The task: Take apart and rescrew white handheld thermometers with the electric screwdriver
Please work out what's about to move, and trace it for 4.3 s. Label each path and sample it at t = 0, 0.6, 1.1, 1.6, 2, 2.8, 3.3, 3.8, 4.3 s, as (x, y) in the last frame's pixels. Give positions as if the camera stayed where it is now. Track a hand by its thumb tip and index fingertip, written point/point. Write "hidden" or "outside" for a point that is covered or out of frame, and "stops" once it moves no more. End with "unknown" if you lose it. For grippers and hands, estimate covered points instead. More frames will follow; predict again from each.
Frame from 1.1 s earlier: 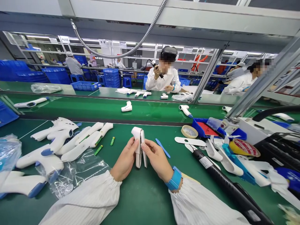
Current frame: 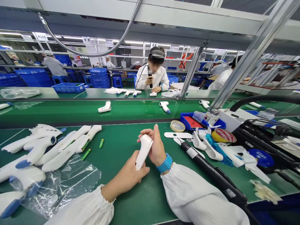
white handheld thermometer: (144, 151) (141, 147) (142, 148) (133, 153) (132, 147) (139, 141) (136, 140) (129, 138) (127, 145)
black electric screwdriver: (210, 170) (210, 170) (210, 170) (210, 170) (210, 170) (213, 112) (193, 112) (194, 112) (173, 130)
left hand: (150, 165)/(145, 161) (144, 159)/(140, 143) (145, 162)/(133, 140) (140, 152)/(139, 152) (138, 148)/(135, 146) (143, 145)/(139, 142) (139, 145)/(135, 142) (137, 142)/(133, 139) (137, 144)/(135, 141)
right hand: (156, 124)/(142, 133) (148, 129)/(138, 135) (146, 129)/(144, 132) (166, 144)/(164, 138) (221, 159)/(207, 154) (204, 106)/(208, 107) (186, 108)/(191, 109) (189, 108)/(195, 109) (179, 123)/(179, 122)

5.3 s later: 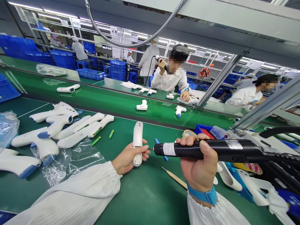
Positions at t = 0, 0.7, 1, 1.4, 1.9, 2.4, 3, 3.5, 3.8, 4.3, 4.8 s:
white handheld thermometer: (138, 143) (135, 142) (134, 142) (135, 143) (135, 143) (138, 145) (138, 145) (142, 148) (142, 149) (142, 150) (141, 147)
black electric screwdriver: (209, 150) (210, 157) (198, 161) (190, 161) (184, 161) (205, 157) (203, 156) (199, 158) (195, 157) (194, 159) (238, 194)
left hand: (149, 145)/(146, 142) (145, 143)/(144, 141) (145, 143)/(142, 142) (145, 143)/(142, 142) (145, 145)/(142, 143) (148, 147)/(145, 145) (148, 145)/(146, 146) (143, 140)/(149, 148) (145, 140)/(149, 149) (145, 141)/(149, 151) (144, 139)/(148, 145)
right hand: (202, 142)/(201, 139) (201, 149)/(201, 144) (184, 154)/(187, 149) (175, 157)/(179, 150) (167, 158)/(173, 153) (193, 149)/(196, 145) (191, 148)/(193, 144) (186, 151)/(189, 147) (183, 150)/(187, 147) (176, 151)/(183, 149) (204, 187)/(207, 172)

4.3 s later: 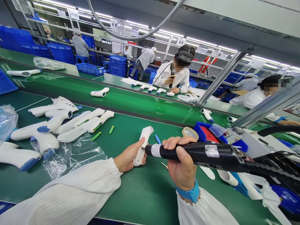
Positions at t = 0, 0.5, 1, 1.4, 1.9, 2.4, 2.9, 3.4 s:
white handheld thermometer: (142, 146) (141, 143) (110, 156) (60, 159) (69, 157) (97, 145) (135, 131) (137, 134)
black electric screwdriver: (195, 154) (234, 186) (203, 178) (204, 179) (204, 179) stops
green battery: (111, 129) (111, 129) (111, 129) (114, 134) (119, 142) (125, 152) (149, 149) (148, 149)
green battery: (96, 136) (96, 136) (96, 136) (96, 136) (109, 139) (125, 142) (138, 144) (139, 143)
left hand: (146, 136)/(149, 146) (144, 134)/(148, 141) (114, 148)/(123, 150) (73, 168)/(79, 161) (74, 168)/(78, 155) (97, 140)/(107, 140) (135, 128)/(143, 129) (137, 131)/(144, 132)
right hand: (177, 146)/(183, 144) (203, 181)/(207, 166) (191, 171)/(182, 165) (113, 133)/(107, 133) (92, 138)/(92, 138) (119, 145)/(123, 149) (138, 147)/(142, 145) (136, 146)/(142, 146)

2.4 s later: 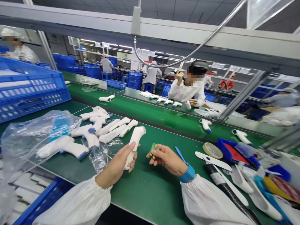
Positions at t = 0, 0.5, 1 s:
white handheld thermometer: (134, 146) (160, 139) (162, 142)
green battery: (153, 156) (175, 157) (173, 157)
green battery: (153, 148) (164, 151) (163, 151)
left hand: (136, 142)/(139, 144) (161, 136)/(167, 138) (163, 140)/(168, 141)
right hand: (150, 149)/(152, 154) (166, 154)/(168, 152) (163, 153)/(167, 154)

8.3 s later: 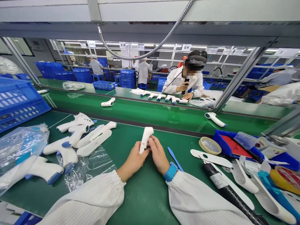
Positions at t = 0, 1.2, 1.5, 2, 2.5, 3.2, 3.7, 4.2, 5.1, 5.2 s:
right hand: (150, 138)/(146, 136) (143, 145)/(142, 143) (144, 145)/(142, 143) (144, 146)/(145, 142) (144, 145)/(143, 142) (143, 146)/(141, 143) (144, 146)/(142, 145) (143, 147)/(145, 146) stops

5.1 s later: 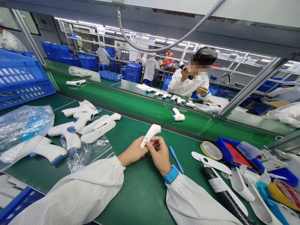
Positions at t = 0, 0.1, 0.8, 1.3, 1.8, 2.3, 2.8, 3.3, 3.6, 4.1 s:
white handheld thermometer: (150, 135) (150, 135) (151, 137) (154, 143) (155, 143) (160, 150) (157, 152) (155, 152) (154, 156) (156, 159)
left hand: (152, 145)/(152, 143) (152, 144)/(151, 141) (153, 148)/(153, 141) (155, 156)/(157, 149) (157, 156)/(157, 147) (162, 162)/(160, 156) (156, 143)/(156, 157) (155, 145)/(155, 158) (155, 146)/(162, 159) (158, 146)/(162, 163)
right hand: (147, 142)/(151, 140) (148, 141)/(151, 140) (150, 145)/(152, 140) (153, 151)/(155, 146) (154, 151)/(156, 147) (169, 143)/(169, 139) (168, 144)/(168, 140) (167, 144)/(168, 143) (168, 144)/(166, 139) (168, 146)/(167, 140)

